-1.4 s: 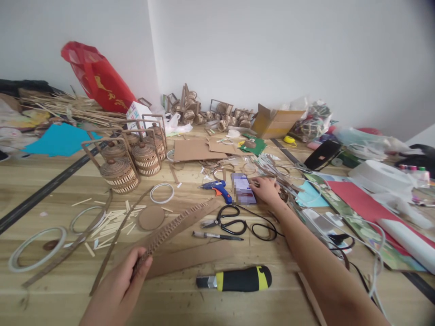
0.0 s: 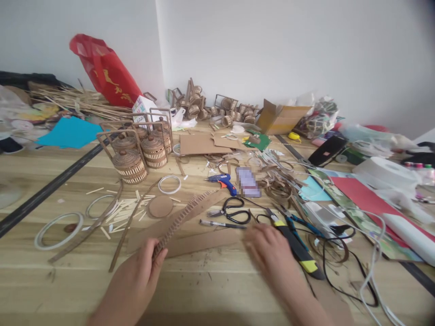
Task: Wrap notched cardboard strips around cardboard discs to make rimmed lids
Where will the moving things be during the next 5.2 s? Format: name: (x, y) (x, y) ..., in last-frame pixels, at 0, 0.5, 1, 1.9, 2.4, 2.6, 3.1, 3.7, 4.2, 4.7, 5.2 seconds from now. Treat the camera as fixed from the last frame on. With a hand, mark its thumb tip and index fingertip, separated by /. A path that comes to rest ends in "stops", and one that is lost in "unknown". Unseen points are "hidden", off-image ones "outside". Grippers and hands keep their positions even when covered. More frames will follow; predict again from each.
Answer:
narrow corrugated cardboard strip: (179, 219) (198, 228) (220, 251) (230, 250) (236, 254) (243, 254) (240, 249) (233, 238) (223, 254) (224, 258) (228, 266)
curved narrow corrugated cardboard strip: (182, 219) (198, 226) (218, 243) (227, 242) (241, 247) (221, 237) (222, 235) (220, 228) (219, 236) (212, 236) (205, 236)
wide flat cardboard strip: (203, 241) (183, 216) (190, 212) stops
black and clear pen: (223, 225) (220, 207) (223, 209) stops
left hand: (162, 249)/(160, 254) (170, 253)/(171, 257) (181, 265)/(182, 275) (177, 205)/(175, 202) (187, 251)/(190, 251) (184, 229)/(185, 227) (195, 256)/(197, 258) (196, 240)/(198, 244) (184, 257)/(190, 256) (178, 264)/(185, 266) (180, 269)/(188, 274)
right hand: (252, 241)/(247, 230) (221, 225)/(217, 221) (235, 259)/(221, 235) (252, 240)/(253, 230) (257, 241)/(256, 234) (259, 244)/(258, 240) (260, 241)/(258, 237) (257, 231)/(257, 227) (250, 244)/(252, 237) (249, 262)/(249, 251) (221, 251)/(210, 240)

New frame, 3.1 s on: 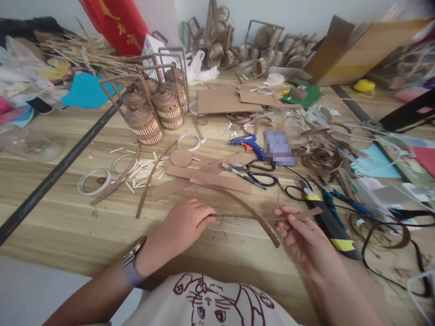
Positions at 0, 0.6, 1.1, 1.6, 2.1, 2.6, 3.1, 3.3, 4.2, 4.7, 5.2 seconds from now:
narrow corrugated cardboard strip: (262, 218) (254, 207) (241, 220) (241, 222) (245, 230) (251, 228) (260, 226) (260, 228) (282, 234) stops
curved narrow corrugated cardboard strip: (241, 202) (240, 196) (238, 203) (230, 202) (223, 201) (231, 186) stops
thin white tape roll: (189, 141) (189, 141) (189, 141) (189, 141) (189, 141) (189, 141) (189, 141) (189, 139) (243, 224) (229, 227) (221, 214)
left hand: (212, 217)/(213, 219) (213, 204)/(214, 208) (201, 216)/(206, 216) (195, 221)/(202, 223) (196, 224)/(204, 229) (199, 226)/(207, 226) (197, 157)/(195, 160) (200, 144)/(197, 139) (228, 233)/(225, 238) (226, 227)/(218, 247) unknown
right hand: (288, 215)/(284, 209) (287, 203)/(286, 199) (275, 215)/(277, 208) (269, 231)/(271, 221) (238, 216)/(227, 205) (228, 221)/(229, 217) (225, 227)/(228, 221) (228, 223)/(230, 222) (263, 199)/(263, 185) (236, 219)/(233, 236) (251, 207)/(243, 204)

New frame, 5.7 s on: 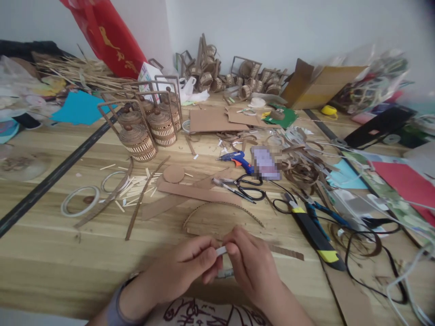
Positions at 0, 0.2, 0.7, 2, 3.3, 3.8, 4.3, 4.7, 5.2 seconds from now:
thin white tape roll: (222, 260) (221, 246) (208, 219) (228, 221) (220, 226) (215, 228) (215, 227) (214, 227) (213, 236)
left hand: (220, 247)/(218, 272) (202, 230)/(204, 256) (197, 209)/(203, 214) (211, 240)/(208, 238) (209, 266)/(208, 284) unknown
right hand: (231, 247)/(226, 256) (237, 243)/(227, 252) (215, 245)/(210, 234) (222, 243)/(217, 240) (227, 254)/(210, 249) (225, 255)/(208, 252) (222, 255)/(206, 252) (218, 251)/(208, 253) (219, 267)/(208, 266)

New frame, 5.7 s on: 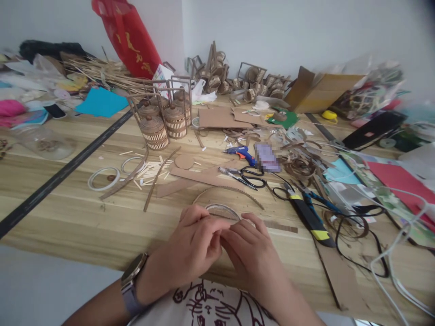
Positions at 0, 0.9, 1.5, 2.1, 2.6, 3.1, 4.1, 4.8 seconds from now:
narrow corrugated cardboard strip: (270, 224) (270, 224) (270, 224) (270, 224) (270, 224) (244, 221) (263, 220) (258, 214)
thin white tape roll: (222, 216) (221, 198) (228, 197) (226, 202) (230, 200) (263, 241) (226, 231) (229, 233)
left hand: (211, 230)/(226, 226) (217, 206)/(219, 212) (202, 202)/(205, 208) (208, 209)/(216, 204) (212, 221)/(216, 226) (199, 210)/(204, 207) (197, 220)/(205, 211) (197, 221)/(202, 222)
right hand: (228, 233)/(219, 238) (224, 212)/(216, 219) (227, 210)/(220, 206) (226, 216)/(222, 209) (231, 217)/(225, 215) (251, 220)/(252, 229) (210, 217)/(213, 225) (210, 216)/(211, 223)

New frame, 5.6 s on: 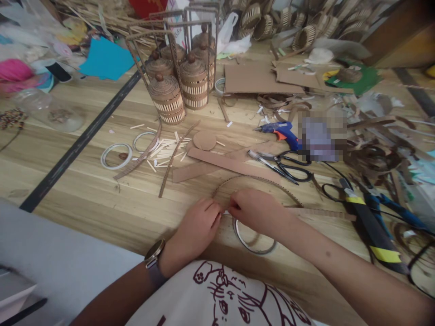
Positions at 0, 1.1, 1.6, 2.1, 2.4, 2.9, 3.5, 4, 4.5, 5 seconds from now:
narrow corrugated cardboard strip: (289, 212) (288, 210) (293, 210) (240, 217) (255, 221) (262, 223) (262, 221) (262, 222) (267, 225) (271, 224)
thin white tape roll: (255, 232) (255, 233) (255, 231) (268, 242) (288, 236) (299, 247) (299, 246) stops
left hand: (217, 212)/(221, 217) (215, 214)/(219, 218) (224, 215)/(225, 219) (227, 219)/(227, 221) (226, 221)/(226, 223) (224, 219)/(229, 220) (224, 221)/(229, 219) (219, 223)/(223, 218) (255, 224)/(254, 230) (252, 221)/(255, 223)
right hand: (235, 206)/(235, 214) (236, 204)/(235, 211) (236, 208)/(237, 219) (243, 216)/(249, 231) (260, 218)/(265, 228) (267, 221)/(272, 227) (268, 219)/(272, 226) (268, 219)/(272, 225) (267, 220)/(270, 227) (272, 219)/(276, 230)

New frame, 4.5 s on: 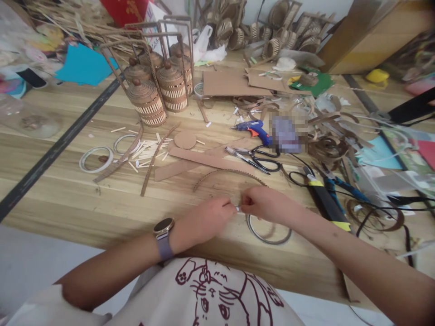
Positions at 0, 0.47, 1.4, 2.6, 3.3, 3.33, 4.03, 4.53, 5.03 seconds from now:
narrow corrugated cardboard strip: (241, 210) (245, 209) (265, 210) (243, 208) (240, 207) (240, 206) stops
thin white tape roll: (268, 225) (269, 224) (310, 225) (280, 226) (274, 227) (275, 227) (286, 228) (299, 229) (302, 231)
left hand: (232, 212)/(233, 218) (231, 210)/(234, 212) (230, 210)/(237, 213) (199, 204)/(208, 204) (244, 213)/(242, 217) (244, 212)/(242, 217) (242, 209)/(244, 217) (245, 212)/(250, 215) (247, 213)/(251, 212)
right hand: (244, 208)/(247, 214) (247, 206)/(252, 215) (279, 209)/(286, 214) (257, 207)/(259, 216) (253, 207)/(260, 216) (253, 206)/(261, 216) (262, 213)/(256, 210) (273, 214)/(279, 215) (280, 212)/(283, 218)

